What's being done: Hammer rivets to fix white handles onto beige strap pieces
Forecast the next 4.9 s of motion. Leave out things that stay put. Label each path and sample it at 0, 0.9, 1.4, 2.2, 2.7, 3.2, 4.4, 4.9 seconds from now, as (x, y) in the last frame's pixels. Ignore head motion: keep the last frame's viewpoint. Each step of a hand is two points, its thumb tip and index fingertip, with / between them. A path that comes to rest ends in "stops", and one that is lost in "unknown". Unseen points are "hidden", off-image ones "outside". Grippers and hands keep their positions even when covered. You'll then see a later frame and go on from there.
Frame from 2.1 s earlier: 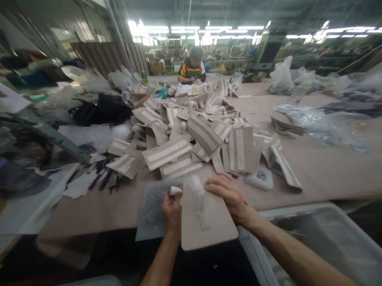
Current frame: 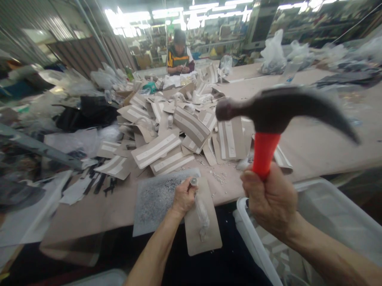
claw hammer with red and black handle: (267, 147) (235, 192) stops
white-wrapped metal rivet punch: (193, 184) (191, 181) (176, 161) (192, 184) (194, 185) (197, 189) (198, 189) (179, 182)
beige panel with white handle: (202, 216) (203, 213) (201, 221) (204, 219) (205, 221) (208, 224) stops
left hand: (195, 187)/(198, 186) (196, 184)/(195, 182) (183, 161)/(180, 161) (197, 187)/(196, 185) (199, 188)/(198, 186) (198, 191)/(201, 187) (200, 193)/(202, 191) (187, 181)/(186, 182)
right hand: (241, 176)/(240, 182) (200, 222)/(199, 221) (207, 210)/(206, 209) (199, 216)/(200, 205) (199, 213)/(202, 210) (235, 198)/(234, 193) (235, 194)/(239, 200) (211, 201)/(207, 196)

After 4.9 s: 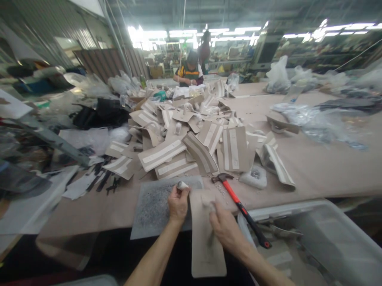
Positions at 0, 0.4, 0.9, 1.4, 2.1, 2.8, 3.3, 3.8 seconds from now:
claw hammer with red and black handle: (238, 203) (238, 203) (238, 203) (238, 203) (235, 198) (230, 200) (233, 206) (234, 197)
white-wrapped metal rivet punch: (182, 187) (184, 186) (187, 186) (173, 188) (195, 188) (198, 192) stops
beige panel with white handle: (200, 154) (200, 154) (199, 151) (204, 228) stops
right hand: (213, 210)/(209, 204) (157, 207)/(154, 187) (204, 149)/(203, 151) (212, 227)/(206, 221) (235, 204)/(237, 201) (232, 202)/(238, 208) (233, 211)/(237, 217) (219, 217)/(209, 207)

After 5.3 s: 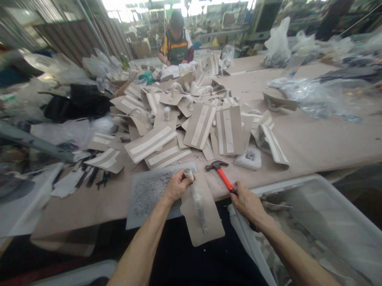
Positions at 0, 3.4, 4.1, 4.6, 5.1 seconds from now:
white-wrapped metal rivet punch: (189, 175) (172, 182) (187, 175) (188, 176) (191, 176)
beige panel with white handle: (199, 126) (197, 128) (201, 213) stops
left hand: (193, 179)/(193, 177) (177, 182)/(173, 179) (192, 177)/(191, 174) (193, 178)/(192, 175) (193, 181)/(194, 181)
right hand: (234, 192)/(235, 188) (200, 135)/(196, 134) (207, 210)/(197, 204) (234, 187)/(233, 180) (224, 178)/(226, 182)

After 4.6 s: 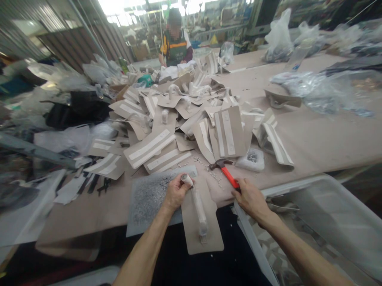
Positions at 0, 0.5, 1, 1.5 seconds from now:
claw hammer with red and black handle: (235, 184) (231, 192) (239, 153) (227, 186)
left hand: (192, 182)/(191, 180) (192, 185)/(193, 185) (193, 187)/(193, 189) (193, 188)/(195, 186)
right hand: (235, 190)/(235, 183) (224, 182)/(226, 186) (229, 175)/(231, 181) (226, 189)/(228, 191)

